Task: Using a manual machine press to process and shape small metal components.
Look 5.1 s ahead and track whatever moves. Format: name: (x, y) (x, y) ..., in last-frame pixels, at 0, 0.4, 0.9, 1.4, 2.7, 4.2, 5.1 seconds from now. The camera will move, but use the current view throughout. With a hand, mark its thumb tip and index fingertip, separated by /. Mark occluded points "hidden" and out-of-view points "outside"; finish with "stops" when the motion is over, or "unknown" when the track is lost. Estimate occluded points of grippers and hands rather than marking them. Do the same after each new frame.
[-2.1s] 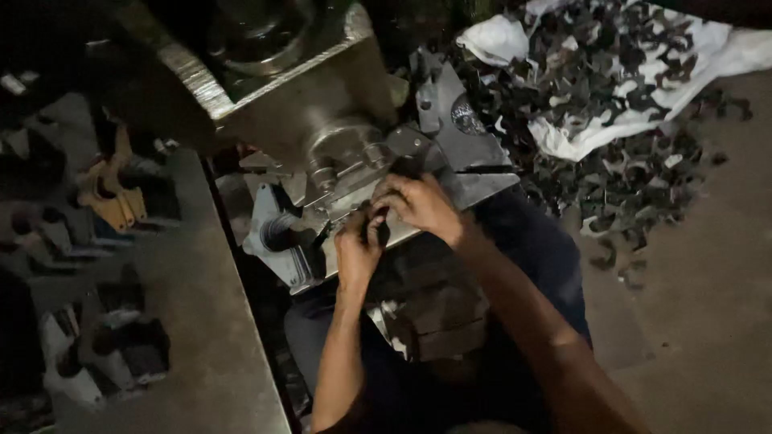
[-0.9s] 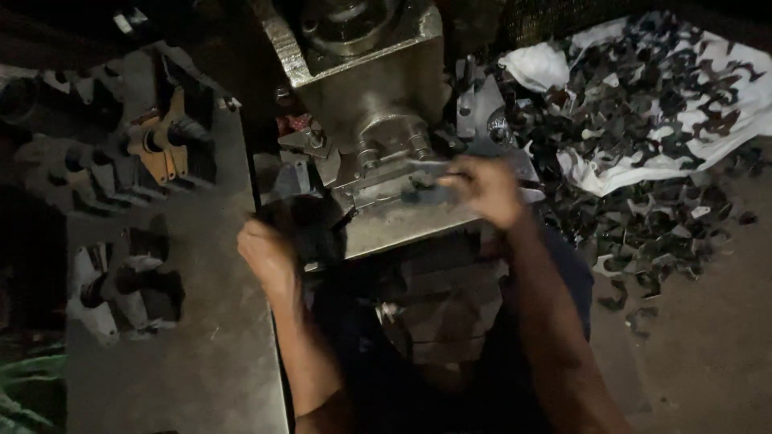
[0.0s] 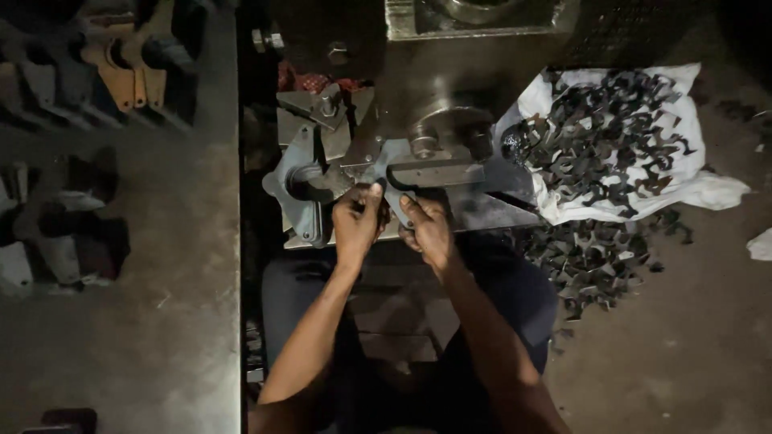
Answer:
grey notched metal plate: (388, 178) (387, 184) (435, 172) (461, 196) (495, 176) hidden hidden
grey notched metal plate: (287, 184) (287, 184) (287, 184) (287, 184) (315, 169) (376, 189) (421, 196)
left hand: (379, 186)/(381, 207) (367, 196)/(370, 198) (384, 185)/(387, 170) (412, 206)/(410, 201) (324, 193)/(309, 200) (381, 187)/(382, 181) (417, 218)/(422, 206)
right hand: (406, 198)/(401, 213) (408, 191)/(400, 207) (453, 186)/(441, 182) (439, 201)/(433, 193) (464, 182)/(462, 173) (460, 210)/(444, 176) (438, 204)/(437, 187)

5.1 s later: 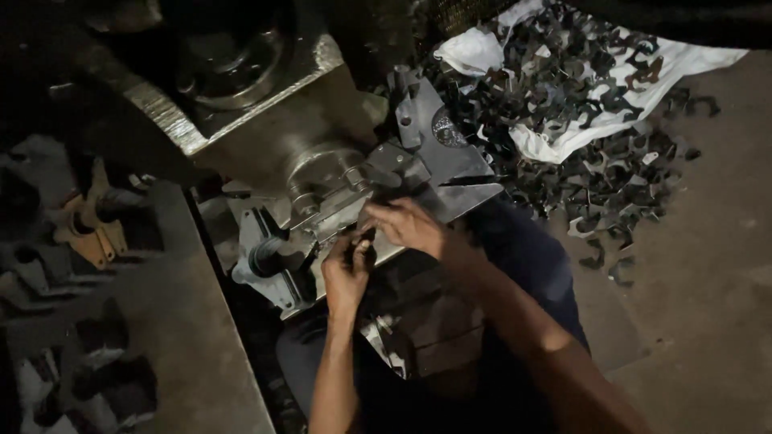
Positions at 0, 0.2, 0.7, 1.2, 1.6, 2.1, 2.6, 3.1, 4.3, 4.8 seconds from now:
grey notched metal plate: (358, 222) (358, 221) (359, 208) (384, 188) hidden hidden hidden hidden hidden hidden
grey notched metal plate: (251, 263) (251, 263) (251, 263) (251, 263) (315, 256) (287, 253) (260, 258) (295, 242) (297, 233) (328, 219)
black press lever: hidden hidden (210, 231) (206, 258) hidden hidden hidden hidden (192, 270) (191, 265)
left hand: (361, 244)/(360, 231) (366, 241)/(364, 229) (264, 250)/(240, 248) (229, 276)/(232, 280) (323, 241)/(324, 251) (312, 236)/(324, 244) (300, 254)/(286, 248) (323, 231)/(326, 235) (228, 269)/(223, 287) (214, 275)/(220, 285)
right hand: (377, 221)/(367, 207) (369, 222)/(366, 209) (363, 210)/(380, 160) (394, 197)/(393, 188) (372, 230)/(360, 256) (345, 229)/(354, 251) (349, 189)/(340, 217) (376, 213)/(358, 217) (357, 204)/(348, 177) (379, 191)/(376, 185)

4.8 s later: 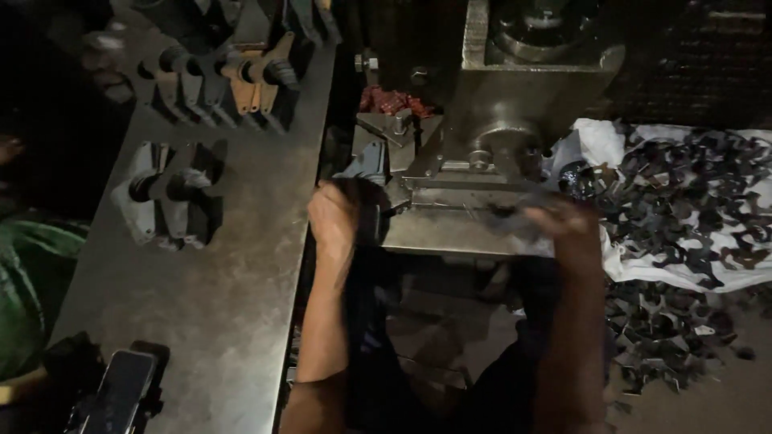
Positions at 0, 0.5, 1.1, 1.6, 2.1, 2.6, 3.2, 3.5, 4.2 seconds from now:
grey notched metal plate: (364, 166) (376, 170) (439, 201) (446, 208) (458, 194) (493, 218) (519, 211) (507, 206) hidden
grey notched metal plate: hidden hidden (362, 191) (362, 191) (362, 191) (362, 191) (362, 191) (362, 191) (438, 227)
black press lever: (328, 163) hidden hidden hidden hidden hidden hidden (344, 154) hidden
left hand: (339, 182)/(334, 194) (358, 187)/(342, 178) (441, 211)/(441, 219) (441, 223)/(433, 214) (434, 196)/(440, 181) (467, 235)/(469, 233) (440, 209)/(441, 201) (356, 182)/(332, 175) (432, 212)/(424, 221)
right hand: (531, 212)/(530, 206) (453, 246)/(446, 247) (460, 227)/(459, 247) (479, 219)/(470, 215) (508, 218)/(494, 218) (495, 230)/(494, 223) (494, 228)/(517, 197) (485, 216)/(528, 188) (574, 221)/(532, 215)

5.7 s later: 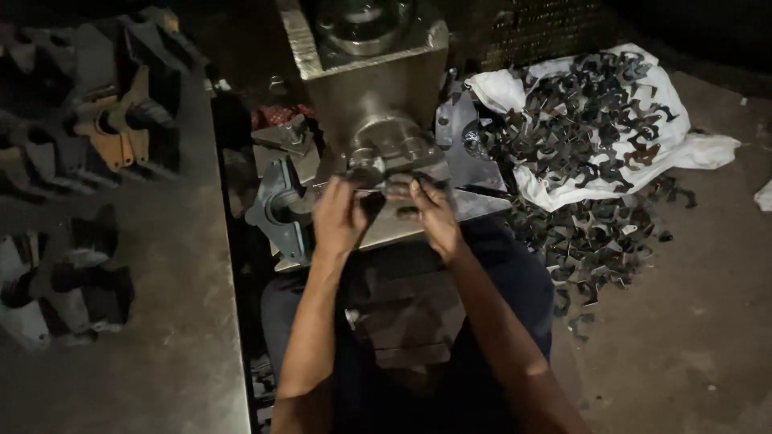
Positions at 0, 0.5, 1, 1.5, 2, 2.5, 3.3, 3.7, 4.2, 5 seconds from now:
grey notched metal plate: (372, 183) (387, 208) (375, 203) (385, 188) (489, 144) hidden hidden hidden hidden hidden
grey notched metal plate: (268, 213) (268, 213) (268, 213) (268, 213) (348, 223) (362, 208) (351, 196) (358, 199) (381, 212) (386, 197)
black press lever: hidden hidden (243, 178) (219, 207) hidden hidden hidden hidden hidden (235, 193)
left hand: (359, 201)/(359, 185) (383, 219)/(384, 213) (290, 212)/(273, 212) (260, 230)/(238, 251) (340, 225)/(338, 231) (355, 192)/(354, 213) (354, 225)/(345, 213) (338, 206)/(335, 200) (364, 226)/(363, 218) (262, 220)/(243, 239)
right hand: (414, 183)/(398, 182) (403, 214)/(395, 209) (400, 208)/(395, 193) (403, 185)/(421, 150) (500, 155)/(488, 150) (381, 214)/(377, 233) (403, 189)/(380, 224) (416, 201)/(404, 201) (405, 212)/(400, 204) (404, 202)/(415, 171)

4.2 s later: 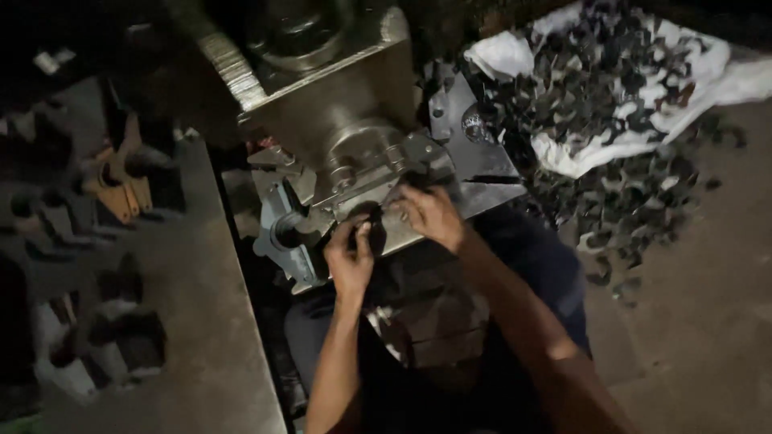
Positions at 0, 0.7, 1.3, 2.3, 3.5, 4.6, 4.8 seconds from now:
grey notched metal plate: (380, 207) (386, 190) (465, 118) hidden hidden hidden hidden
grey notched metal plate: (271, 235) (271, 235) (259, 216) (353, 208) (381, 206) (380, 183) (435, 162)
black press lever: hidden (235, 210) hidden hidden hidden (218, 222) hidden
left hand: (362, 225)/(361, 217) (264, 232)/(250, 252) (247, 238)/(245, 243) (341, 221)/(344, 227) (379, 226)/(378, 216) (256, 234)/(252, 247) (253, 233)/(237, 240)
right hand: (403, 204)/(398, 196) (399, 195)/(406, 162) (488, 147)/(474, 133) (363, 212)/(367, 228) (399, 206)/(389, 201) (397, 176)/(397, 154) (461, 161)/(456, 161)

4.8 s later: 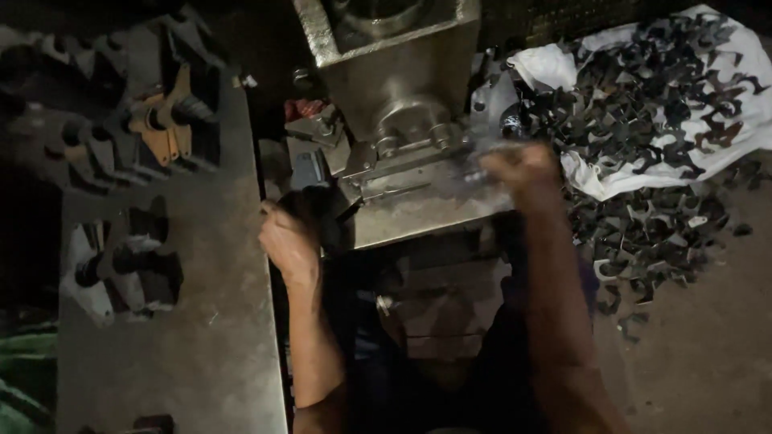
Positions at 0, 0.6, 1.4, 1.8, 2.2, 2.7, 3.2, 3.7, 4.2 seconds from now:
grey notched metal plate: (304, 175) (367, 200) hidden hidden hidden (426, 206) (415, 186) (418, 164) (581, 91)
grey notched metal plate: hidden (297, 203) (297, 203) (297, 203) (297, 203) (297, 203) (297, 203) (297, 203) (383, 195)
black press lever: hidden hidden hidden hidden hidden hidden (274, 163) (260, 178) hidden
left hand: (295, 205)/(278, 209) (358, 202)/(368, 212) (375, 217)/(363, 206) (400, 186)/(394, 177) (387, 214)/(381, 197) (415, 220)/(413, 214) (299, 200)/(277, 207) (277, 215)/(271, 221) (370, 195)/(364, 205)
right hand: (509, 169)/(504, 168) (393, 217)/(393, 231) (263, 281)/(266, 270) (263, 279)/(259, 266) (326, 239)/(321, 226) (440, 201)/(429, 190) (428, 195)/(421, 184) (438, 171)/(444, 145) (519, 140)/(491, 140)

